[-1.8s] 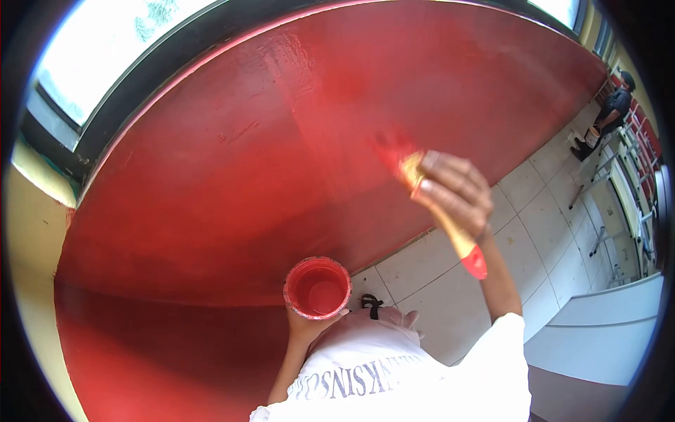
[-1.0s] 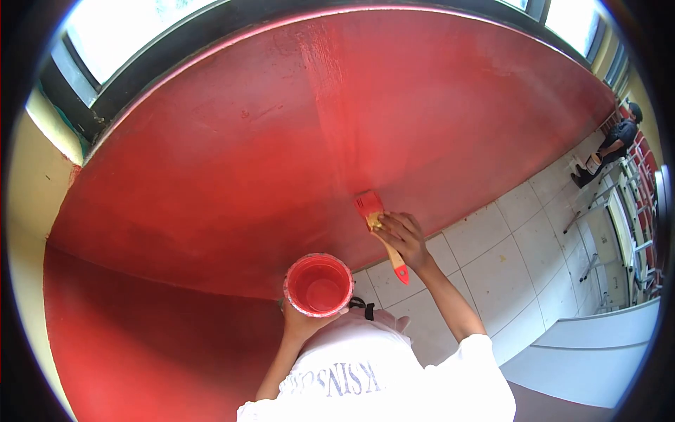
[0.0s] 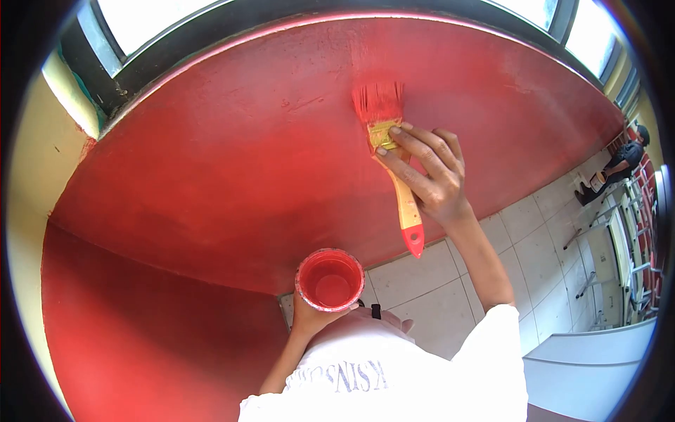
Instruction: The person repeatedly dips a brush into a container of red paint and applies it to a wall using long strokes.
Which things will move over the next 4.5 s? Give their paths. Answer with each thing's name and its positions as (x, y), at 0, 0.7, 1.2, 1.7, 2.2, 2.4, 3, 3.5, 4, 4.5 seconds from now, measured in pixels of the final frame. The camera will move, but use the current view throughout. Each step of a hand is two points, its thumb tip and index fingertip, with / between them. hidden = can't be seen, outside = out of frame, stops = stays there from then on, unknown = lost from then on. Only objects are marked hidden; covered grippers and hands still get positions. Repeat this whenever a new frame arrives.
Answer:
wooden paintbrush with red tip: (394, 165) (389, 255) (474, 142) (435, 158) (429, 168) (420, 114) (384, 155) (412, 159) (448, 121) (399, 174)
small cup of red paint: (330, 281) (332, 279) (327, 277) (315, 282) (330, 272) (334, 265) (333, 266) (333, 266) (338, 263) (324, 266)
left hand: (356, 305)/(328, 264) (358, 305)/(329, 263) (351, 298)/(325, 259) (343, 305)/(312, 263) (358, 295)/(329, 253) (360, 288)/(333, 247) (360, 289)/(333, 246) (360, 292)/(334, 247) (364, 290)/(338, 247) (351, 289)/(323, 250)
right hand: (395, 164)/(380, 154) (392, 257)/(384, 246) (460, 139)/(464, 127) (430, 161)/(422, 152) (419, 165)/(415, 166) (410, 118)/(402, 104) (375, 158)/(373, 150) (394, 166)/(397, 161) (428, 127)/(426, 114) (398, 180)/(389, 174)

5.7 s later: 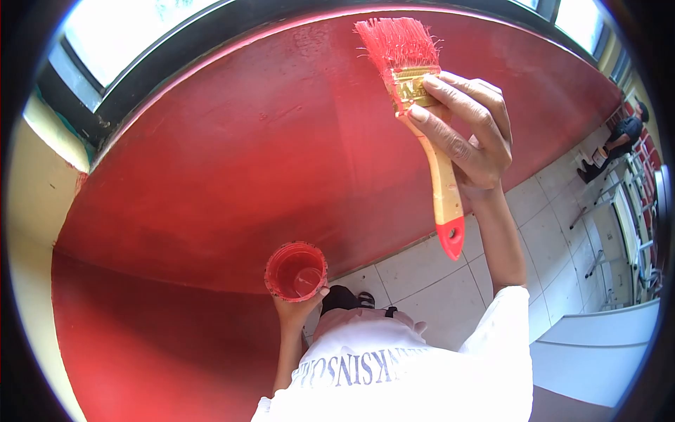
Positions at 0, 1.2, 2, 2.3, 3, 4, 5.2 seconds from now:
wooden paintbrush with red tip: (426, 129) (426, 264) (418, 338) (403, 372) outside (343, 421) (377, 383)
small cup of red paint: (296, 272) (293, 284) (327, 368) (333, 379) (343, 387) (343, 399) (324, 405)
left hand: (329, 291)/(296, 255) (325, 300)/(296, 269) (354, 386)/(310, 352) (362, 392)/(311, 362) (373, 397)/(310, 373) (366, 402)/(319, 385) (355, 414)/(296, 392)
right hand: (408, 126)/(404, 115) (429, 262)/(428, 254) (425, 347)/(426, 317) (402, 383)/(410, 352) outside/(366, 418) outside/(327, 417) (378, 388)/(379, 363)

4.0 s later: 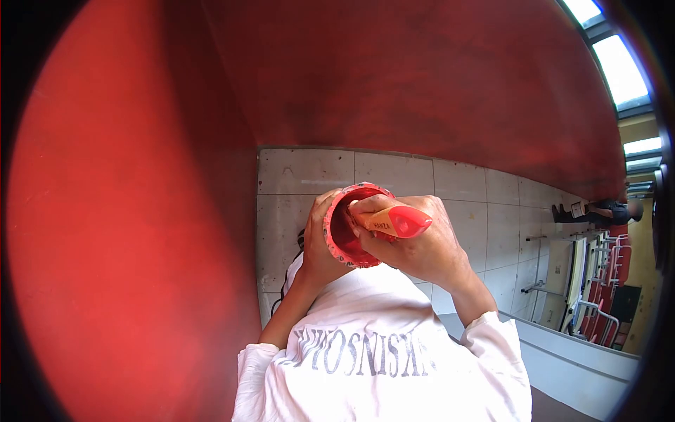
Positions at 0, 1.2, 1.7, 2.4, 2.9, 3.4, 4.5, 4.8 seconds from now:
wooden paintbrush with red tip: (384, 222) (413, 197) (411, 198) (417, 177) (423, 178) (468, 187) hidden (533, 14)
small cup of red paint: (356, 226) (346, 217) (340, 218) (345, 183) (345, 179) (342, 149) (249, 176) (257, 168)
left hand: (372, 242)/(346, 193) (370, 244)/(326, 188) (365, 242)/(319, 191) (373, 212)/(331, 152) (377, 209)/(341, 144) (377, 188)/(335, 117) (304, 212)/(243, 142) (308, 207)/(251, 138)
right hand: (365, 229)/(365, 215) (419, 197)/(420, 176) (417, 202)/(414, 178) (420, 185)/(430, 165) (428, 193)/(435, 161) (468, 202)/(474, 160) unknown

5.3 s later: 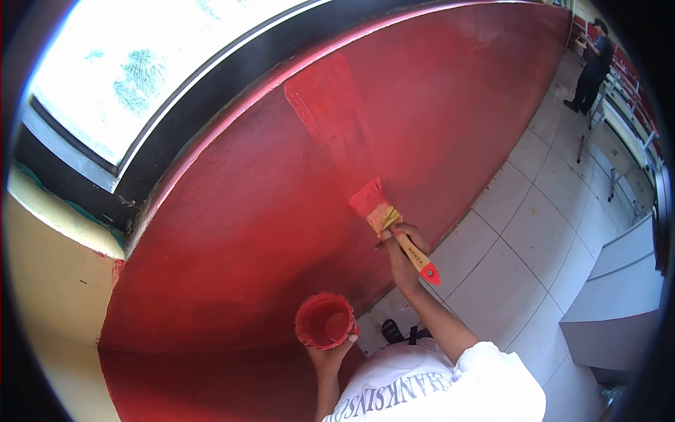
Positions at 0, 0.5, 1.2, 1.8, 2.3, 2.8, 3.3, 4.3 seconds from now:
wooden paintbrush with red tip: (392, 228) (407, 149) (388, 182) (402, 248) (435, 142) (406, 196) (429, 236) (388, 211)
left hand: (358, 334)/(319, 307) (359, 337)/(321, 307) (360, 335)/(323, 306) (363, 339)/(327, 309) (364, 347)/(328, 315) (361, 348)/(326, 317) (364, 346)/(330, 316) (357, 346)/(327, 317)
right hand: (387, 234)/(391, 230) (402, 161)/(418, 148) (383, 187)/(391, 180) (397, 250)/(401, 247) (432, 150)/(439, 139) (400, 196)/(405, 192) (422, 237)/(427, 232) (380, 211)/(386, 207)

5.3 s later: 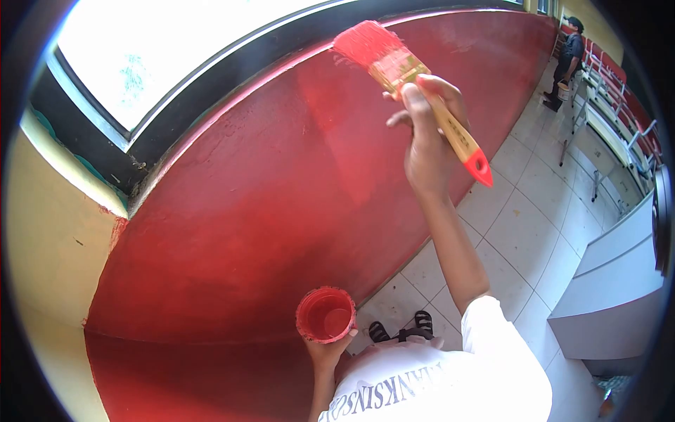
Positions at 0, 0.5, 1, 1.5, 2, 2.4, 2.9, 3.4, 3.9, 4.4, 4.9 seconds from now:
wooden paintbrush with red tip: (418, 95) (399, 208) (436, 192) (394, 100) (393, 228) (441, 151) (416, 163) (428, 225) (402, 108) (371, 112) (374, 161)
small cup of red paint: (325, 315) (327, 315) (343, 313) (339, 314) (348, 307) (353, 301) (353, 300) (355, 299) (343, 305) (331, 306) (330, 301)
left hand: (357, 329)/(322, 300) (360, 329)/(326, 302) (375, 328)/(339, 299) (374, 326)/(334, 298) (381, 319)/(343, 293) (387, 312)/(349, 287) (386, 310)/(346, 288) (389, 308)/(349, 286) (374, 313)/(337, 293) (360, 317)/(324, 295) (355, 313)/(325, 290)
right hand: (412, 89)/(416, 78) (393, 208)/(397, 204) (433, 192)/(436, 186) (384, 97)/(394, 90) (387, 230)/(390, 227) (437, 151)/(441, 148) (410, 163)/(413, 159) (425, 228)/(427, 225) (395, 109)/(405, 100) (359, 105)/(371, 99) (367, 161)/(372, 157)

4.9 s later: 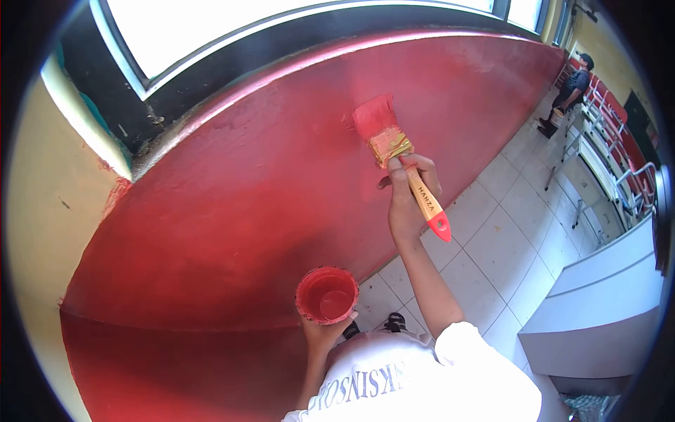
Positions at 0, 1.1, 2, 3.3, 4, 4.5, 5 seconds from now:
wooden paintbrush with red tip: (401, 164) (430, 222) (391, 181) (459, 161) (375, 236) (399, 295) (474, 316)
small cup of red paint: (327, 295) (328, 298) (325, 308) (325, 317) (319, 305) (323, 307) (370, 344)
left hand: (352, 309)/(323, 283) (352, 312)/(327, 286) (351, 323)/(321, 295) (354, 333)/(321, 303) (339, 321)/(309, 288) (352, 324)/(313, 292) (401, 345)/(358, 334)
right hand: (394, 162)/(399, 159) (424, 224)/(430, 221) (383, 179)/(389, 176) (457, 159)/(464, 151) (370, 237)/(374, 235) (394, 296)/(396, 294) (472, 316)/(474, 310)

